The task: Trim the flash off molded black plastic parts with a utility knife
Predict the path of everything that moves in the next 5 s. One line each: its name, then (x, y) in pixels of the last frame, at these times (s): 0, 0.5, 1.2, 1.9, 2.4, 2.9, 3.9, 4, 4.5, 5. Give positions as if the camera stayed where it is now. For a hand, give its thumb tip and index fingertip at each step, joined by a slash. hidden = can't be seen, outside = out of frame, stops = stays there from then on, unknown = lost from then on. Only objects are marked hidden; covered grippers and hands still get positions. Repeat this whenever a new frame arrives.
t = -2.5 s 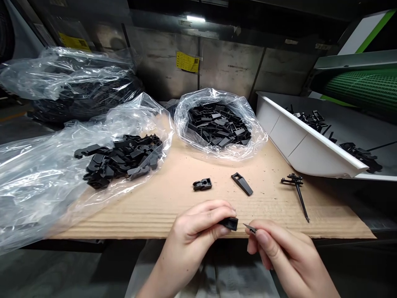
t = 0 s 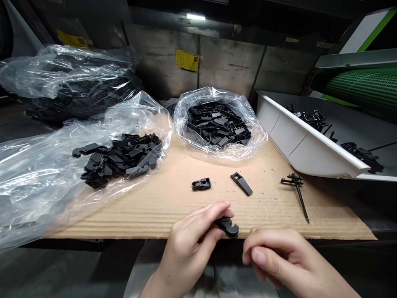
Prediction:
utility knife: (254, 231) (265, 232) (262, 237) (270, 226) hidden hidden (230, 213) (229, 214) (248, 220) (254, 203)
black plastic hook clip: (227, 227) (231, 221) (228, 220) (211, 129) hidden hidden hidden hidden hidden hidden
black plastic hook clip: (201, 184) (201, 184) (201, 184) (201, 184) (201, 184) (221, 213) (219, 216) (220, 216) (219, 211) (216, 216)
left hand: (217, 228)/(232, 205) (224, 229)/(227, 207) (222, 228)/(231, 211) (218, 138)/(218, 129) (180, 160)/(178, 146) (219, 215)/(228, 207) (213, 222)/(227, 207) (213, 222)/(226, 208) (216, 216)/(226, 204) (216, 223)/(221, 209)
right hand: (244, 251)/(243, 261) (243, 227)/(245, 217) (240, 222)/(236, 222) (256, 207)/(251, 209) unknown

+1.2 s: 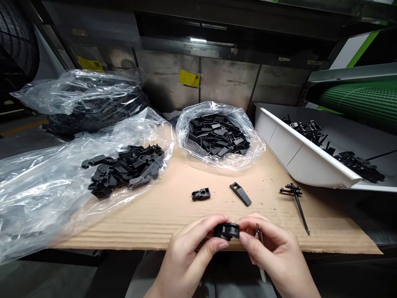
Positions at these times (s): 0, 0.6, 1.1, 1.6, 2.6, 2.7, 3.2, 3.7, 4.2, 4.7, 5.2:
utility knife: (260, 248) (268, 237) hidden hidden (229, 224) (229, 225) (247, 231) (253, 214) (232, 229) (230, 231) (230, 232)
black plastic hook clip: (227, 231) (211, 142) hidden hidden hidden hidden hidden hidden hidden hidden hidden
black plastic hook clip: (200, 195) (200, 195) (200, 195) (220, 223) (218, 227) (218, 227) (218, 221) (214, 226) (209, 224) (210, 228) (213, 233)
left hand: (221, 239)/(229, 222) (217, 150)/(217, 142) (181, 171)/(180, 158) (218, 226)/(226, 218) (213, 232)/(226, 217) (212, 232)/(225, 219) (216, 227)/(225, 215) (215, 233)/(220, 219) (213, 231)/(219, 222) (211, 233)/(221, 223) (215, 236)/(226, 230)
right hand: (239, 233)/(235, 233) (254, 218)/(251, 220) unknown

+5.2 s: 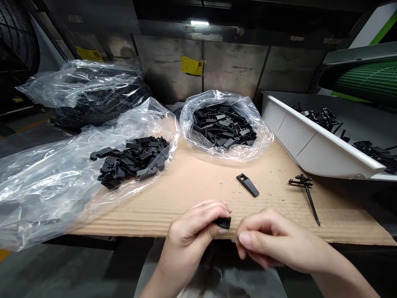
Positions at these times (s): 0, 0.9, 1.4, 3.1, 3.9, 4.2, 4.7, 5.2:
utility knife: (238, 221) (238, 222) (245, 212) hidden (275, 234) (299, 227) (249, 210) (257, 204)
flat black plastic lever with square hole: (248, 185) (248, 185) (248, 185) (225, 206) (232, 209) (230, 209) (228, 214) (220, 207)
left hand: (223, 225)/(236, 220) (222, 222)/(232, 216) (226, 225)/(233, 227) (235, 208)/(243, 197) (229, 213)/(235, 203) (227, 215)/(235, 206) (226, 217)/(235, 208) (213, 208)/(225, 197)
right hand: (236, 238)/(243, 266) (242, 229)/(230, 225) (248, 220)/(239, 208) unknown

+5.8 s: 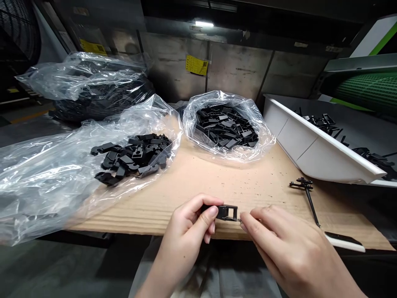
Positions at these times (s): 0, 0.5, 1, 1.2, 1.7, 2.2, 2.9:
utility knife: (310, 235) (328, 235) (270, 233) (257, 252) (250, 221) (252, 218) (271, 205)
flat black plastic lever with square hole: (221, 213) (225, 213) (236, 209) (224, 211) (233, 212) (231, 212) (232, 217)
left hand: (216, 207)/(222, 208) (221, 211)/(228, 211) (234, 206)/(232, 188) (235, 204)/(230, 185) (234, 216)/(240, 210) (236, 217)/(242, 211) (238, 220)/(245, 217)
right hand: (255, 232)/(240, 220) (259, 229)/(244, 224) (247, 227)/(242, 230) (240, 242)/(222, 232) (255, 230)/(243, 218) (260, 226)/(249, 218) (256, 204)/(262, 226)

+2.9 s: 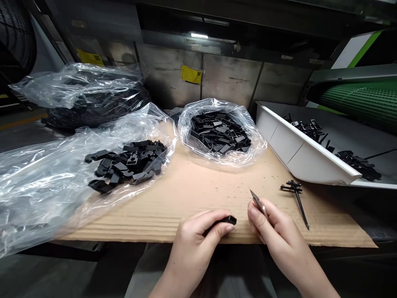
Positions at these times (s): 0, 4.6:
utility knife: (261, 208) (302, 188)
left hand: (230, 224)/(237, 220) (186, 210)/(189, 190)
right hand: (247, 208)/(253, 229) (260, 167)/(257, 169)

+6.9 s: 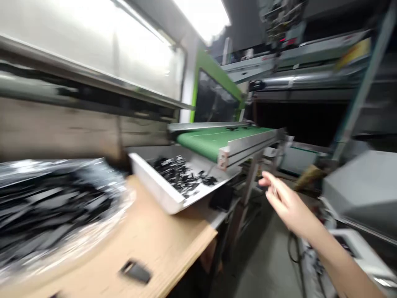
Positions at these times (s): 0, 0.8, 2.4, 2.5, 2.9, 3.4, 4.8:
right hand: (263, 188)/(260, 176) outside outside outside outside outside outside

